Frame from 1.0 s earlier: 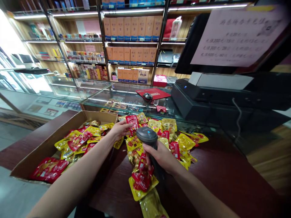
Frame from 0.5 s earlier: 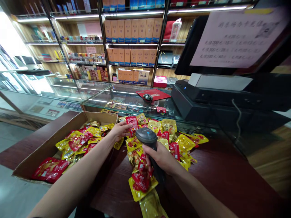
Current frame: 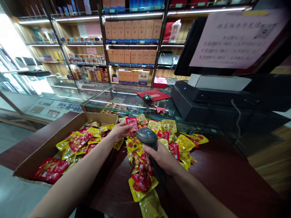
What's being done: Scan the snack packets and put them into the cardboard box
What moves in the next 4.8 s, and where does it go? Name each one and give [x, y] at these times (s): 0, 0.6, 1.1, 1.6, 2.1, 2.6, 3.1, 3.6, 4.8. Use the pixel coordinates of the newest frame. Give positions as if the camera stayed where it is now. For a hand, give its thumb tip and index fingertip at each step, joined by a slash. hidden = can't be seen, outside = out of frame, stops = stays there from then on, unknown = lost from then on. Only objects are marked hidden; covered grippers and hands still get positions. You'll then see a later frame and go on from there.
black handheld barcode scanner: [148, 140] [148, 141] [132, 148] [141, 140] [144, 132] [145, 134] [145, 136] [144, 138] [141, 143]
small red snack packet: [132, 126] [122, 120] [99, 137] stops
long yellow snack packet: [119, 144] [119, 144] [119, 144] [121, 147] [122, 150] [123, 129] [130, 129] [129, 129] [79, 126]
left hand: [134, 125]/[132, 124] [123, 120]/[121, 119] [89, 121]/[91, 118] [127, 139]/[128, 128] [128, 146]/[125, 126] [130, 129]/[126, 123] [133, 134]/[132, 128] [132, 135]/[133, 130] [83, 121]/[83, 115]
right hand: [141, 146]/[145, 149] [139, 149]/[144, 154] [121, 156]/[129, 160] [132, 147]/[136, 152] [136, 139]/[139, 144] [137, 142]/[141, 147] [137, 143]/[140, 149] [136, 144]/[140, 152] [132, 151]/[137, 156]

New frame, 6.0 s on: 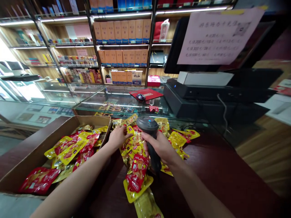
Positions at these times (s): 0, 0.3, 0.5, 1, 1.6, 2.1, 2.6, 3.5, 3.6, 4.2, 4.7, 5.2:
black handheld barcode scanner: [149, 128] [147, 129] [147, 129] [145, 130] [143, 132] [142, 133] [142, 133] [135, 141] [137, 139] [147, 130] [141, 130] [140, 130]
small yellow snack packet: [130, 131] [129, 132] [126, 125] [126, 125] [128, 130] [128, 131] [128, 131] [73, 135] stops
yellow snack packet with red label: [126, 148] [126, 148] [126, 148] [126, 148] [126, 148] [126, 148] [126, 148] [126, 148] [126, 148] [119, 153] [119, 136] [121, 133]
left hand: [132, 135]/[127, 130] [131, 136]/[127, 131] [129, 128]/[123, 123] [123, 119]/[127, 121] [130, 130]/[129, 125] [130, 131]/[130, 126] [130, 131]/[130, 125] [92, 127]/[90, 120] [107, 132]/[105, 125] [129, 150]/[127, 139] [125, 132]/[124, 135] [126, 132]/[126, 127]
right hand: [140, 133]/[143, 140] [139, 134]/[142, 141] [139, 134]/[142, 141] [136, 136]/[139, 142] [135, 138]/[138, 145] [135, 138]/[138, 145] [135, 138]/[137, 145] [126, 149]/[131, 154] [127, 147]/[133, 153] [139, 137]/[143, 143] [137, 136]/[137, 139] [136, 135]/[137, 141]

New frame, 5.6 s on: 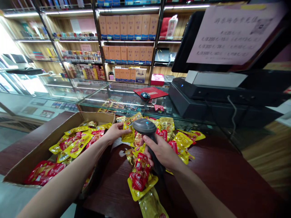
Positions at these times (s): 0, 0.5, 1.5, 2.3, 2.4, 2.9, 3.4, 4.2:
black handheld barcode scanner: [146, 130] [146, 131] [146, 132] [160, 123] [165, 122] [164, 121] [158, 124] [145, 134]
yellow snack packet with red label: [129, 135] [128, 134] [101, 118] [82, 130] stops
pale gold snack packet: [135, 119] [135, 119] [135, 119] [135, 119] [135, 119] [140, 123] [134, 131] [129, 119]
left hand: [133, 132]/[130, 129] [133, 132]/[132, 128] [104, 119]/[102, 115] [134, 123]/[132, 122] [137, 124]/[135, 120] [139, 123]/[138, 122] [136, 133]/[130, 131] [131, 118]/[127, 117]
right hand: [142, 136]/[143, 142] [142, 136]/[142, 142] [141, 139]/[140, 144] [156, 128]/[154, 135] [160, 125]/[157, 132] [160, 124]/[157, 130] [154, 127]/[153, 134] [139, 139]/[142, 144]

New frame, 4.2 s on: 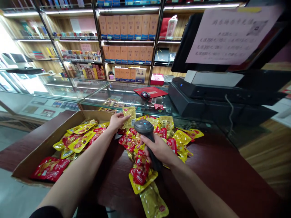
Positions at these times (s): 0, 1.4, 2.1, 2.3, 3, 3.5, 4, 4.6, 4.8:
black handheld barcode scanner: [145, 131] [148, 128] [149, 129] [151, 127] [149, 129] stops
pale gold snack packet: [130, 117] [110, 110] [93, 126] stops
small gold snack packet: [125, 120] [125, 120] [125, 120] [125, 120] [130, 126] [132, 124] stops
left hand: [132, 116]/[128, 116] [115, 109]/[110, 110] [126, 118]/[125, 118] [128, 122]/[124, 115] [130, 129]/[124, 127] [136, 132]/[131, 128] [137, 131]/[131, 130] stops
right hand: [140, 136]/[143, 141] [143, 134]/[144, 140] [143, 133]/[145, 139] [146, 131]/[147, 138] [143, 133]/[144, 138] stops

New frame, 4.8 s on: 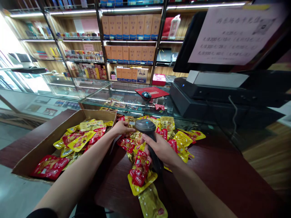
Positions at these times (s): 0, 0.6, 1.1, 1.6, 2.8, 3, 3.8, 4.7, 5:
black handheld barcode scanner: [147, 130] [149, 130] [149, 131] [163, 122] [154, 127] [153, 127] [147, 132] [148, 132] [149, 132]
small gold snack packet: [132, 123] [109, 108] [81, 135] [81, 135] [81, 135] [81, 135] [81, 135] [81, 135] hidden
small gold and red snack packet: hidden hidden hidden [139, 125] [136, 126] [129, 122] [130, 120] [129, 118] [107, 110]
left hand: [136, 131]/[130, 130] [115, 115]/[112, 114] [103, 118]/[100, 116] [141, 129]/[139, 128] [138, 133]/[136, 133] [134, 128]/[132, 127] [132, 121]/[131, 120] [131, 120]/[130, 118] [108, 115]/[108, 112]
right hand: [142, 135]/[143, 141] [143, 134]/[144, 140] [143, 136]/[143, 141] [157, 126]/[155, 133] [148, 130]/[148, 137] [147, 131]/[148, 138] [142, 137]/[144, 141] [142, 136]/[144, 141] [143, 139]/[145, 142]

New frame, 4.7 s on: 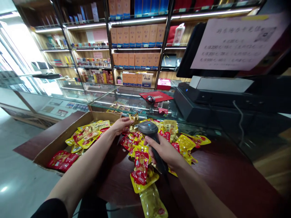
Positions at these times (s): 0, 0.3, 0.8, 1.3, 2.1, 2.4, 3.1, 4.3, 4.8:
black handheld barcode scanner: [150, 133] [151, 132] [149, 134] [161, 127] [155, 130] [155, 129] [157, 129] [151, 133] [157, 128]
small gold and red snack packet: [133, 121] [113, 113] [89, 133] [89, 133] [89, 133] [89, 133] [89, 133] hidden hidden
red snack packet: hidden [132, 126] [132, 126] [134, 125] [137, 125] [139, 126] [141, 128] [88, 121] [93, 129]
left hand: [135, 122]/[134, 120] [114, 117]/[114, 114] [93, 118]/[94, 114] [146, 123]/[145, 121] [138, 126]/[136, 124] [142, 127]/[140, 124] [142, 129]/[142, 125] [98, 118]/[97, 114] [130, 124]/[128, 120]
right hand: [144, 136]/[146, 141] [145, 138]/[147, 142] [144, 139]/[146, 144] [154, 131]/[154, 136] [149, 133]/[151, 138] [150, 132]/[152, 138] [151, 131]/[153, 138] [145, 137]/[147, 142] [151, 133]/[153, 139]

